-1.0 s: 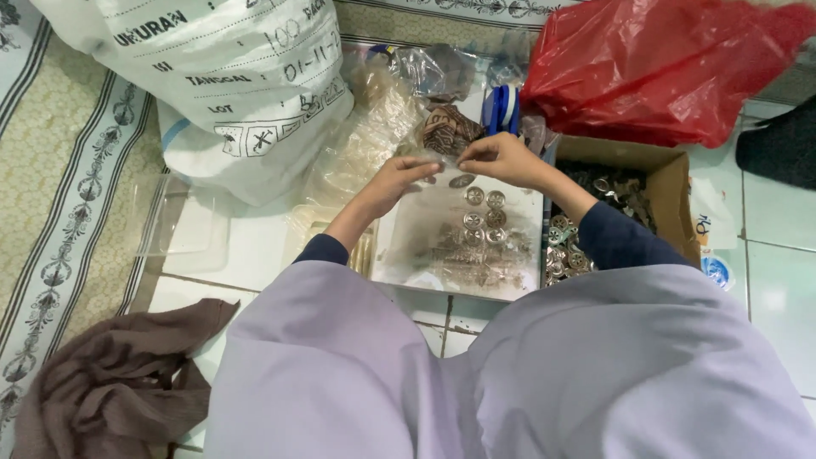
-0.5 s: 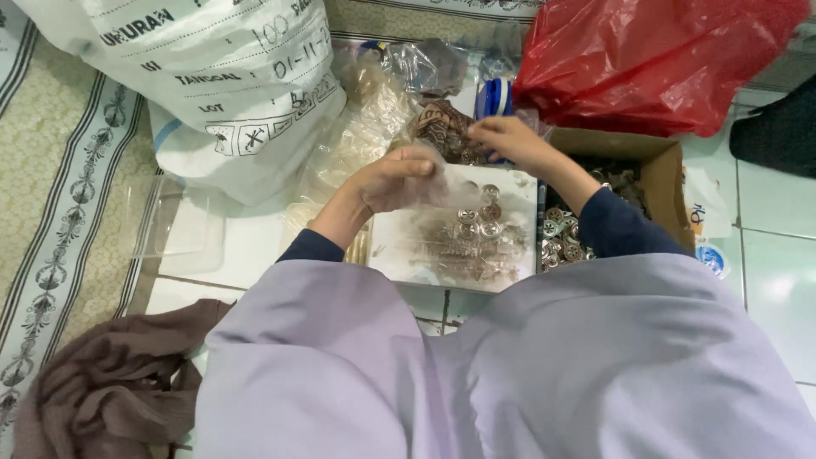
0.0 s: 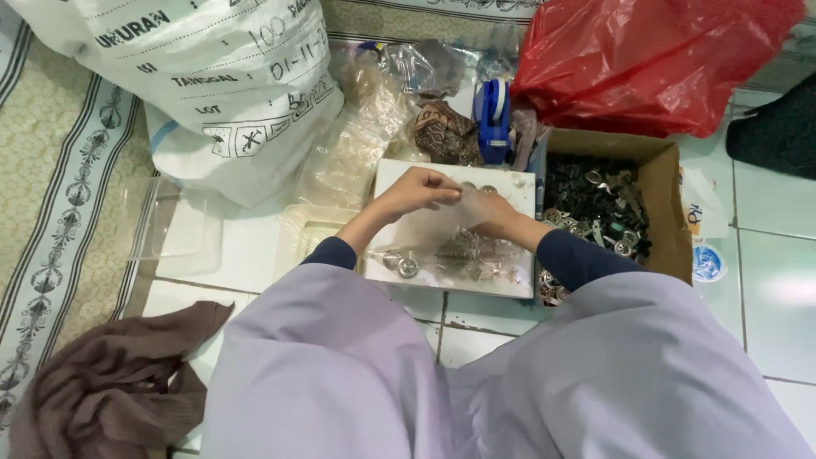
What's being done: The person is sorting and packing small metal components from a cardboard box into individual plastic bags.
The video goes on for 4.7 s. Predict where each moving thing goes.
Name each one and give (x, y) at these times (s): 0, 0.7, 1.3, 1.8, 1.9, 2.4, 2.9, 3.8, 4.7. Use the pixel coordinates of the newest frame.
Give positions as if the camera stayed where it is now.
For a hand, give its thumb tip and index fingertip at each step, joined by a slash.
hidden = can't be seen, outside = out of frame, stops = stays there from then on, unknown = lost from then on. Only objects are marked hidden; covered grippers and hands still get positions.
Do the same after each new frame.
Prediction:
small clear plastic bag: (423, 229) (424, 223) (423, 224) (423, 225) (423, 225) (421, 223) (412, 205) (425, 224) (428, 223)
round silver metal disc: (468, 197) (474, 166) (472, 169) (477, 172) (476, 173) (460, 189) hidden hidden hidden
round silver metal disc: hidden hidden hidden hidden hidden hidden (470, 190) (479, 160) hidden
left hand: (460, 196)/(461, 189) (445, 178)/(447, 172) (445, 180)/(446, 172) (442, 179)/(444, 173) (443, 178)/(443, 172) (443, 176)/(443, 170) (420, 172)/(420, 173) (449, 194)/(434, 183) (436, 200)/(428, 193)
right hand: (459, 221)/(461, 210) (480, 158)/(473, 153) (477, 167)/(472, 159) (481, 169)/(476, 164) (479, 170)/(475, 166) (464, 184)/(458, 176) (467, 194)/(467, 183) (480, 158)/(486, 149) (466, 180)/(464, 170)

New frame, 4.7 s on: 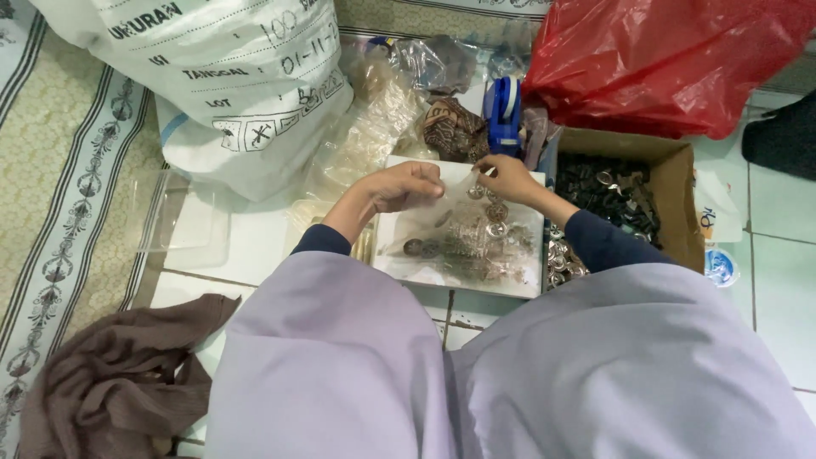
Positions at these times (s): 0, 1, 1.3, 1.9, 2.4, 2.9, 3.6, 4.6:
small clear plastic bag: (436, 219) (433, 216) (435, 218) (438, 220) (434, 218) (434, 219) (455, 226) (441, 215)
round silver metal disc: (476, 191) hidden hidden hidden (487, 174) (475, 185) hidden hidden
round silver metal disc: (499, 193) (499, 193) (499, 193) (499, 193) (499, 193) (499, 193) (497, 198) (483, 159)
left hand: (445, 196)/(437, 189) (461, 185)/(455, 165) (465, 188)/(463, 165) (463, 194)/(465, 167) (458, 184)/(457, 161) (461, 180)/(458, 165) (460, 214)/(486, 192) (454, 176)/(453, 154)
right hand: (476, 176)/(474, 167) (480, 196)/(481, 187) (478, 197)/(480, 184) (484, 187)/(479, 175) (490, 169)/(489, 165) (480, 176)/(476, 174) (501, 217)/(494, 185) (485, 153)/(486, 145)

